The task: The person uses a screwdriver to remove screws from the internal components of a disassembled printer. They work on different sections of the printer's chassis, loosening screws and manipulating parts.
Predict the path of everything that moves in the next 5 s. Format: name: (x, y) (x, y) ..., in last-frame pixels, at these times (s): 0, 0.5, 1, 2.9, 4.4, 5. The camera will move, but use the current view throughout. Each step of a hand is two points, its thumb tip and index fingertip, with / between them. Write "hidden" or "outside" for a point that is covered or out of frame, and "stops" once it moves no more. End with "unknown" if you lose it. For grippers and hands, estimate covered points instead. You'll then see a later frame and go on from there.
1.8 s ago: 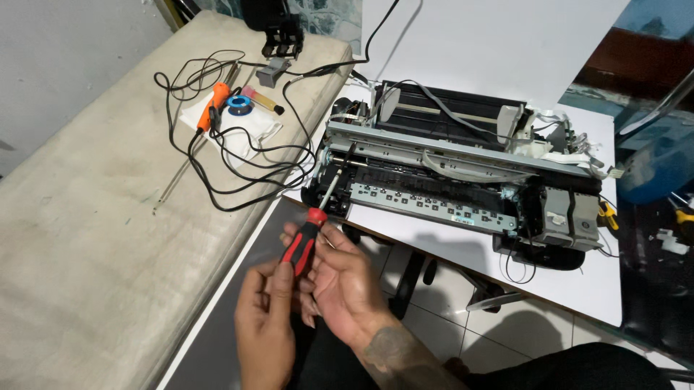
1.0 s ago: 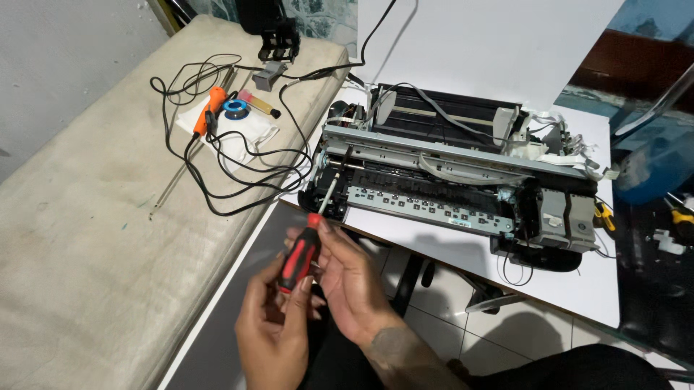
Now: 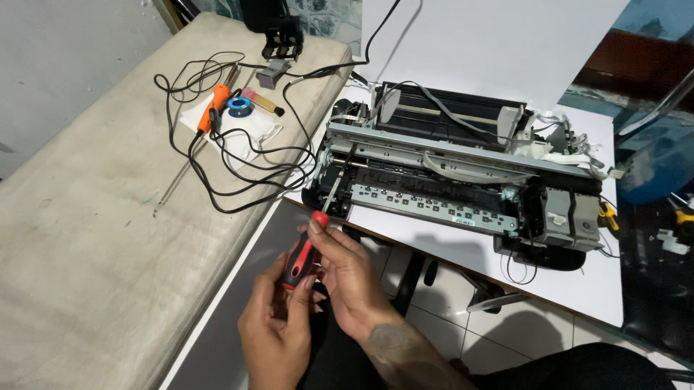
red and black screwdriver: (319, 219) (318, 218) (313, 224) outside hidden hidden
left hand: (307, 282)/(290, 258) (306, 284)/(297, 261) (319, 166)/(341, 121) (326, 168)/(351, 119) (262, 226)/(249, 224) (283, 250)/(270, 242)
right hand: (313, 228)/(308, 225) (320, 228)/(300, 223) (317, 228)/(313, 212) outside unknown

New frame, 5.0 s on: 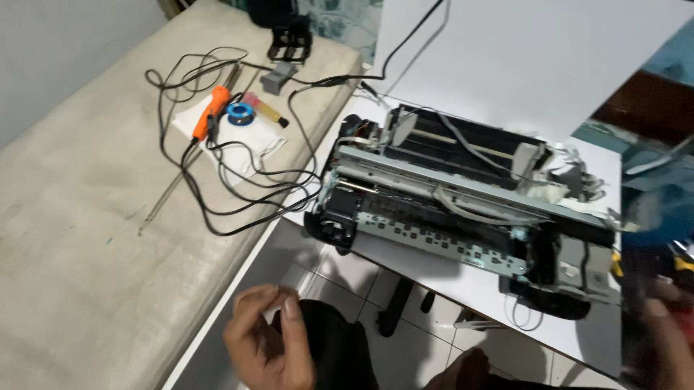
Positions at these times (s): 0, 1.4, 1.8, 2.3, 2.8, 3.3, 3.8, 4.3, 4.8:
red and black screwdriver: hidden (683, 281) (662, 272) (674, 271) outside outside outside (689, 260) (617, 238)
gray printer cartridge carriage: (582, 268) (582, 268) (582, 268) (582, 268) (582, 268) (582, 268) (582, 268) (582, 268) (531, 253)
thin black wire loop: (526, 315) (526, 315) (520, 306) (512, 293) (504, 279) (516, 294) hidden hidden hidden
left hand: (287, 301)/(273, 292) (556, 346)/(530, 321) (558, 358)/(555, 322) (552, 343)/(539, 326) (498, 283)/(497, 286) (517, 314)/(523, 301) (485, 263)/(475, 261) (442, 239)/(450, 225) (395, 205)/(402, 201)
right hand: (644, 300)/(652, 293) (633, 288)/(648, 287) (618, 282)/(640, 282) (622, 280)/(643, 278) (652, 272)/(668, 279) (660, 271)/(674, 276) (654, 274)/(669, 279) (640, 266)/(655, 263) (581, 251)/(597, 245)

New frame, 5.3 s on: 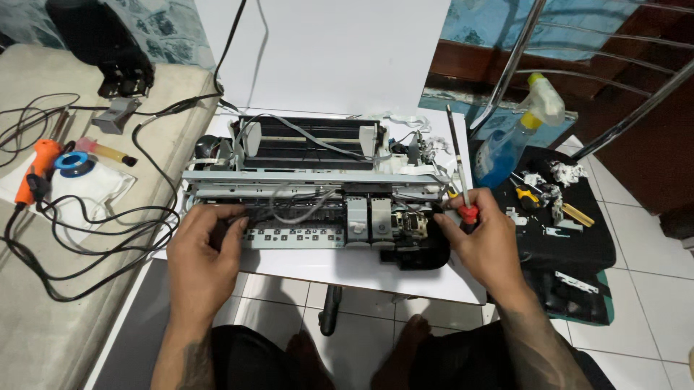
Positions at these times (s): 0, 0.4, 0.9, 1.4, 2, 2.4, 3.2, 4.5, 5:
red and black screwdriver: (464, 195) (464, 215) (653, 258) (666, 248) (615, 238) (612, 235) (621, 237) hidden hidden
thin black wire loop: (284, 223) (271, 228) (266, 239) stops
left hand: (242, 221)/(243, 212) (247, 236)/(255, 216) (218, 233)/(223, 218) (313, 244)/(323, 234) (305, 244)/(314, 234) (302, 246)/(314, 234) (306, 247)/(317, 235) (540, 229)/(548, 225) (562, 193)/(564, 197)
right hand: (437, 218)/(452, 203) (437, 235)/(454, 232) (637, 295)/(677, 256) outside (629, 234)/(661, 232) (633, 233)/(626, 235) (650, 236)/(645, 229) unknown

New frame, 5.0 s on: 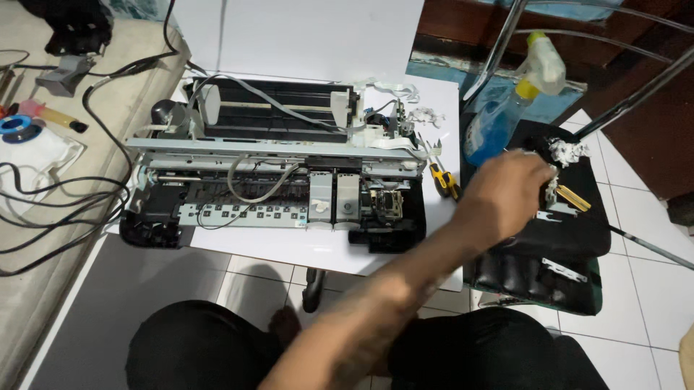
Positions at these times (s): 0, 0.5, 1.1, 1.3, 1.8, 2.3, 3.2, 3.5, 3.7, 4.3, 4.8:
red and black screwdriver: hidden hidden (422, 317) (427, 325) (423, 324) (410, 325) (398, 314) (399, 294) (396, 286) (396, 277) (395, 279)
small silver screw: hidden (395, 191) (320, 223) (308, 224) (308, 231) (318, 235) hidden hidden hidden hidden hidden
left hand: (547, 175)/(550, 180) (371, 203)/(382, 178) (297, 228)/(309, 224) (287, 222)/(303, 225) (294, 227)/(310, 232) (315, 229)/(326, 233) (396, 299)/(402, 278) (398, 281)/(400, 263) (397, 269)/(400, 255) (397, 262)/(399, 250) (397, 262)/(398, 252)

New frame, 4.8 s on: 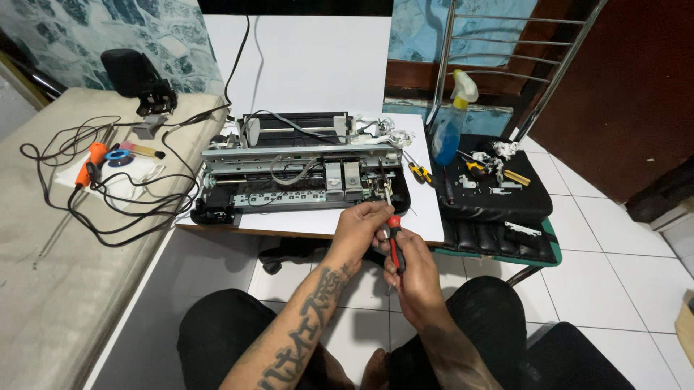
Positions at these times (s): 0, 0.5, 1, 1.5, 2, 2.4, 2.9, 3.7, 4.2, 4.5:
left hand: (393, 210)/(393, 209) (400, 216)/(396, 227) (398, 216)/(397, 228) (397, 215)/(397, 229) (399, 219)/(404, 228) (395, 218)/(402, 229) (396, 220)/(403, 233) (404, 220)/(403, 231) (401, 218)/(408, 229) (408, 216)/(405, 226)
right hand: (401, 236)/(390, 237) (408, 232)/(387, 235) (403, 239)/(385, 248) (407, 240)/(389, 241) (405, 242)/(394, 240) (409, 242)/(404, 239) (408, 243)/(404, 240) (414, 241)/(404, 240) stops

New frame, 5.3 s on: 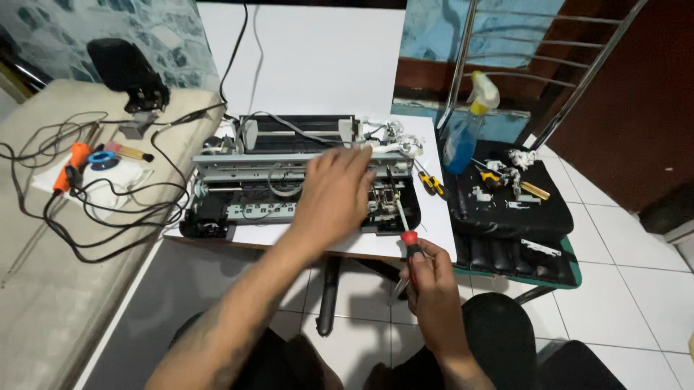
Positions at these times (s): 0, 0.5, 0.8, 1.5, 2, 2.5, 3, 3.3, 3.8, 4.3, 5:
red and black screwdriver: (409, 237) (406, 235) (405, 234) (494, 250) (581, 230) (569, 215) (558, 228) (552, 234) (575, 237) (570, 265) (558, 297)
left hand: (372, 176)/(374, 150) (366, 173)/(370, 152) (365, 173)/(372, 153) (365, 177)/(369, 148) (361, 193)/(368, 189) (330, 202)/(335, 197) (332, 206)/(336, 192) (335, 207)/(341, 196) (403, 228)/(407, 209) (418, 225)/(427, 210) (382, 234)/(396, 220)
right hand: (418, 254)/(412, 241) (415, 252)/(407, 237) (416, 248)/(403, 239) (504, 283)/(519, 259) (595, 241)/(627, 246) (585, 219)/(624, 222) (574, 231)/(605, 235) (569, 236)/(598, 238) (607, 237)/(638, 235) (634, 272)/(656, 261) (630, 325)/(639, 304)

